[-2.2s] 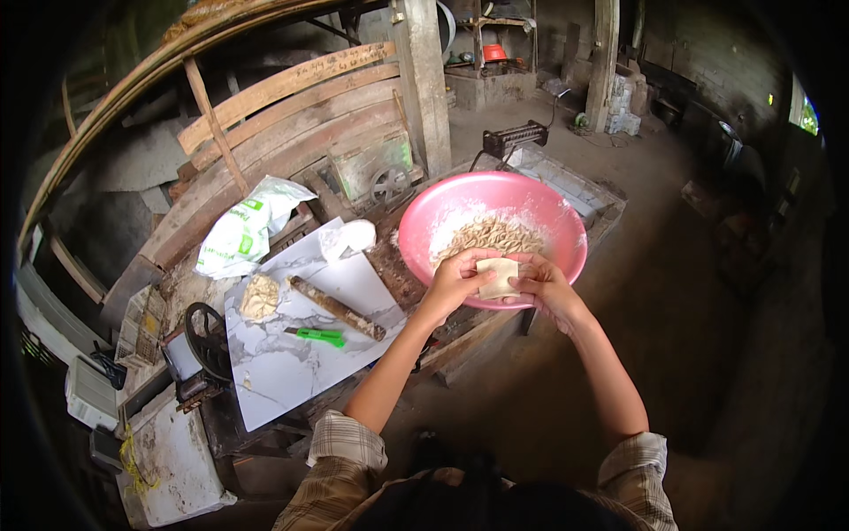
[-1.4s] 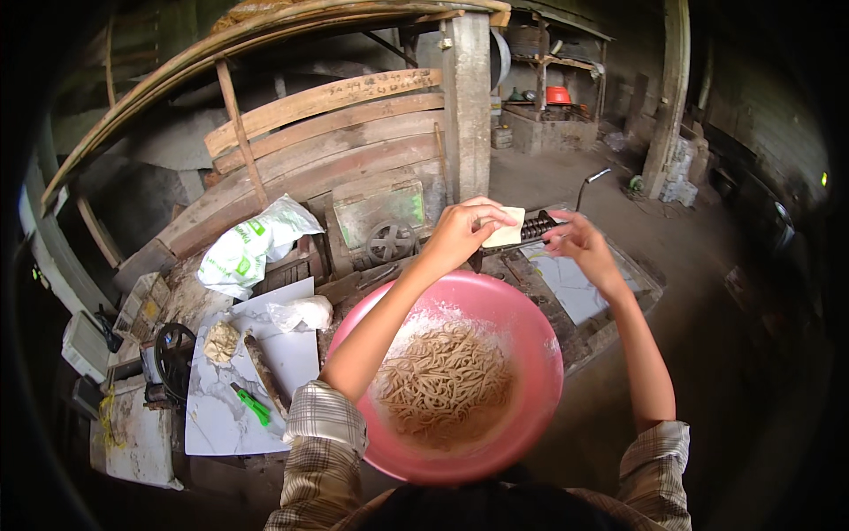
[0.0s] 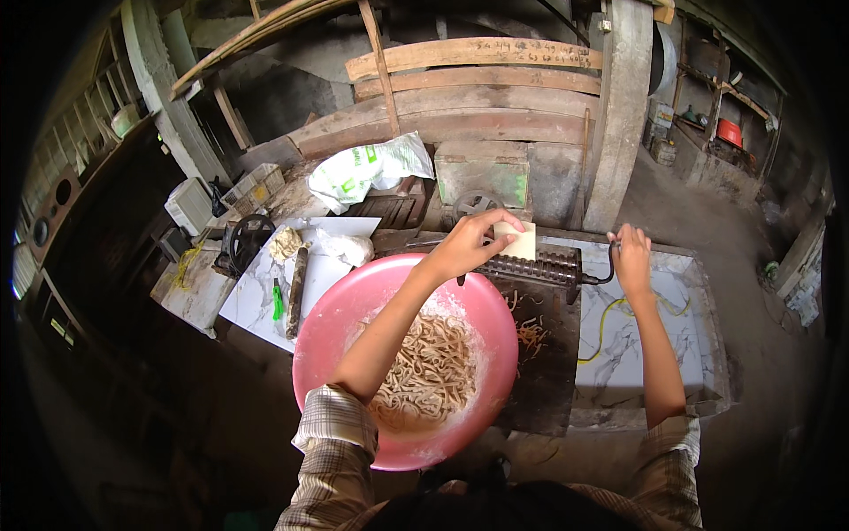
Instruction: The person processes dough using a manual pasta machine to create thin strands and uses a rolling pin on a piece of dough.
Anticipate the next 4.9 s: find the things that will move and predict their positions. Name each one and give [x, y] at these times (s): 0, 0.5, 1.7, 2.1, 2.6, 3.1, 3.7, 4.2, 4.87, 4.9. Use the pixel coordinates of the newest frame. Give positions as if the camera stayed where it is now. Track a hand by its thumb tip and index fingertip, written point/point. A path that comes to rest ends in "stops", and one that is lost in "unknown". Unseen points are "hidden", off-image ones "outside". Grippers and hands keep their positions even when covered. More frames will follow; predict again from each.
flat pale dough sheet: [517, 240] [509, 248] [509, 253] [507, 256] hidden hidden hidden hidden hidden hidden
metal crank handle of the noodle cutter: [612, 265] [603, 314] [597, 285] [611, 316] [627, 257] [599, 288] [495, 256] stops
handful of dough strands: hidden hidden [509, 285] [508, 285] [504, 289] [509, 304] [410, 339] [400, 315] [392, 285] [395, 285]
left hand: [508, 238]/[518, 228] [490, 290]/[505, 283] [488, 259]/[500, 248] [486, 257]/[499, 249] [483, 260]/[498, 253] [481, 279]/[494, 286] [410, 326]/[420, 311] [397, 302]/[398, 297] [390, 289]/[393, 279] [387, 289]/[390, 279]
right hand: [616, 244]/[620, 238] [600, 352]/[607, 355] [604, 287]/[606, 284] [609, 356]/[618, 361] [649, 213]/[650, 218] [600, 297]/[605, 288] [412, 345]/[423, 332] [409, 329]/[411, 322] [399, 295]/[400, 289] [398, 294]/[399, 289]

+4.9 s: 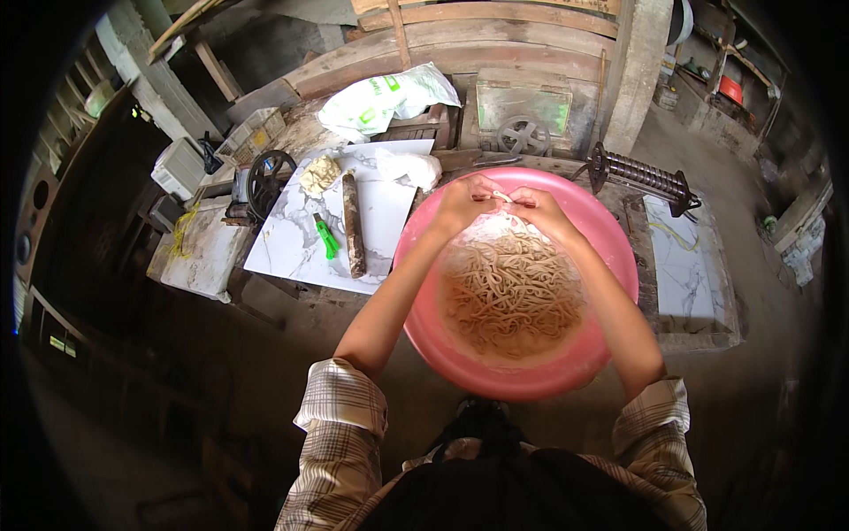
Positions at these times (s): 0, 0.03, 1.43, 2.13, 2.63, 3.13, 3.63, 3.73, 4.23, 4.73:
small round piece of dough: hidden hidden hidden hidden hidden hidden [378, 178] [374, 177] [351, 167] [358, 174]
left hand: [501, 202]/[501, 191] [497, 203]/[498, 191] [343, 467]/[347, 473] [285, 337]/[285, 335] [315, 178]/[318, 181] [344, 168]/[348, 164] [349, 170]/[344, 162] [347, 169]/[343, 162] [344, 177]/[346, 159] [335, 165]/[344, 164]
right hand: [511, 208]/[508, 203] [510, 207]/[507, 203] [536, 413]/[535, 416] [346, 318]/[344, 319] [352, 170]/[361, 154] [353, 162]/[359, 166] [399, 157]/[385, 164] [397, 157]/[383, 163] [373, 152]/[358, 160] [389, 169]/[368, 169]

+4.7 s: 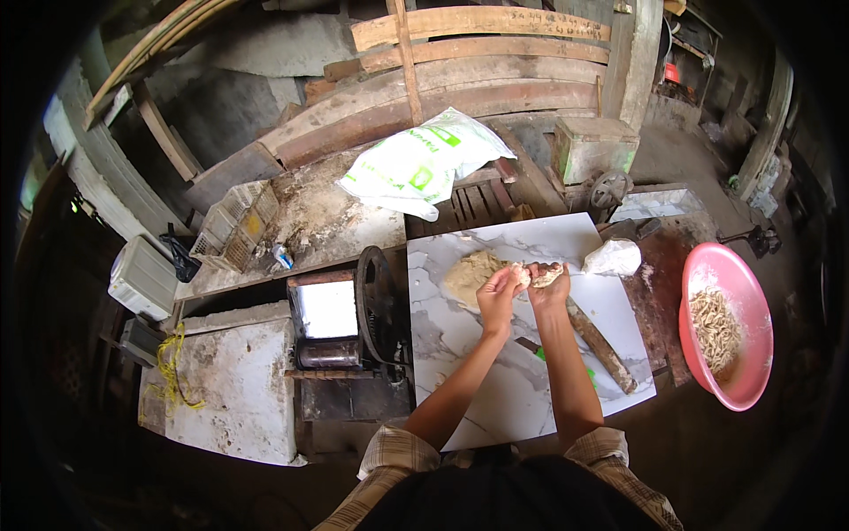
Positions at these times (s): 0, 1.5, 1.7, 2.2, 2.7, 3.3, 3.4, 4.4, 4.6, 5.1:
small round piece of dough: [541, 275] [574, 305] [575, 322] [576, 355] [547, 359] [540, 365] [539, 366] [524, 384] [517, 384] [501, 386]
left hand: [517, 269]/[517, 264] [562, 279]/[576, 290] [547, 291]/[564, 315] [536, 359]/[505, 327] [547, 340]/[552, 334] [565, 378]/[528, 328] [548, 403]/[502, 331] [522, 355]/[519, 328] [509, 364]/[482, 339] [497, 388]/[478, 358]
right hand: [566, 260]/[551, 267] [611, 286]/[610, 274] [621, 292]/[613, 284] [586, 304]/[576, 337] [561, 323]/[562, 303] [553, 324]/[523, 328] [555, 320]/[538, 347] [534, 347]/[515, 343] [518, 358]/[498, 372] [511, 374]/[509, 345]

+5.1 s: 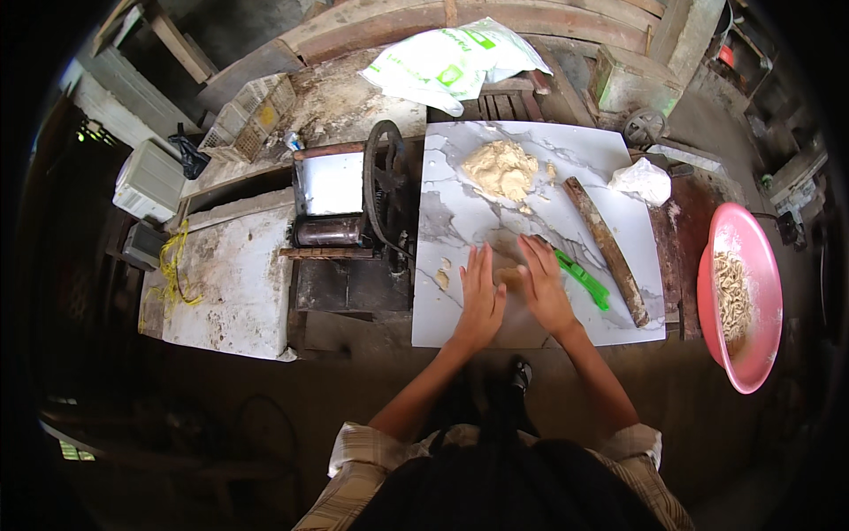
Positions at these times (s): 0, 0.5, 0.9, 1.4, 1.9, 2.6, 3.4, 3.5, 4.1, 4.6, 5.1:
green-handled knife: [577, 272] [577, 272] [577, 272] [568, 271] [636, 238] stops
wooden rolling pin: [609, 251] [609, 251] [609, 251] [609, 251] [609, 251] [587, 250] [535, 275] [535, 267] [535, 264] [531, 261] [530, 258]
left hand: [503, 286]/[486, 249] [513, 320]/[506, 279] [516, 321]/[508, 271] [556, 280]/[565, 257] [623, 243]/[629, 227] [464, 259]/[462, 245] [495, 227]/[484, 225] [489, 208]/[470, 194] [486, 217]/[460, 191] [489, 214]/[463, 187] [495, 213]/[469, 184]
right hand: [520, 273]/[522, 240] [518, 315]/[515, 280] [527, 302]/[524, 266] [558, 282]/[566, 264] [626, 250]/[635, 238] [559, 246]/[563, 226] [522, 252]/[530, 255] [524, 236]/[530, 236] [525, 237]/[533, 211] [520, 228]/[531, 202] [514, 221]/[529, 196]

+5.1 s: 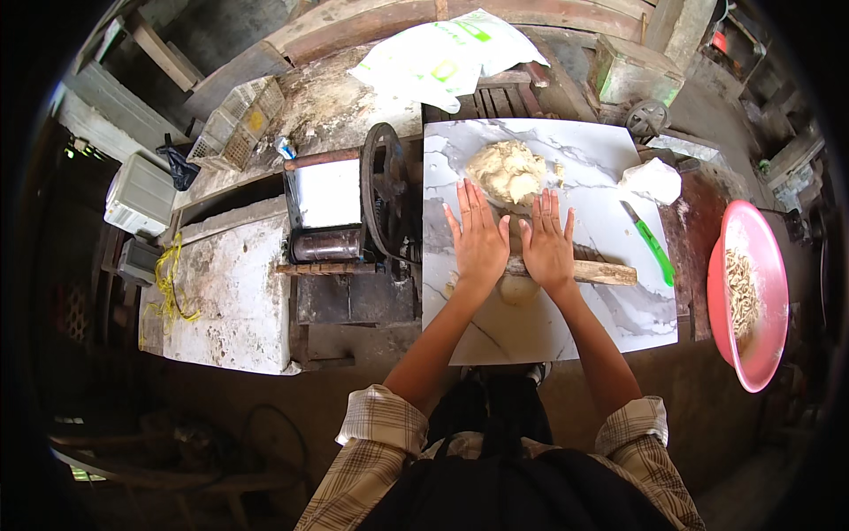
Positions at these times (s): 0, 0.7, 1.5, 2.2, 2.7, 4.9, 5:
wooden rolling pin: [544, 269] [548, 300] [551, 284] [548, 305] [546, 294] [555, 298] [561, 281]
left hand: [504, 220]/[476, 190] [495, 290]/[492, 271] [507, 261]/[479, 229] [511, 298]/[502, 268] [495, 263]/[483, 230] [514, 244]/[479, 211] [520, 208]/[482, 178]
right hand: [523, 228]/[539, 200] [541, 315]/[543, 289] [541, 272]/[544, 251] [530, 320]/[544, 279] [530, 291]/[542, 274] [546, 283]/[561, 259] [555, 248]/[571, 225]

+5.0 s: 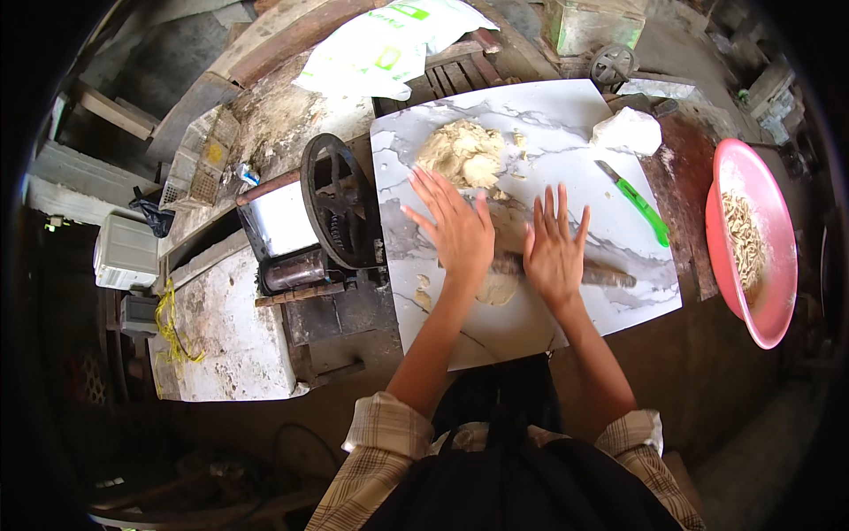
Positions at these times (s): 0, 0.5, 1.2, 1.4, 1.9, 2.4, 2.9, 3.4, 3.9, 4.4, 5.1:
wooden rolling pin: [536, 268] [533, 271] [527, 249] [531, 283] [526, 260] [517, 281] [511, 259] [506, 254] [505, 256] [513, 271] [524, 298]
left hand: [480, 192]/[431, 169] [483, 212]/[438, 187] [467, 197]/[426, 178] [483, 258]/[450, 230] [479, 241]/[445, 219] [464, 291]/[457, 276] [435, 232]/[392, 221] [436, 218]/[397, 206] [450, 216]/[406, 198] [463, 243]/[430, 215] [489, 319]/[471, 291]

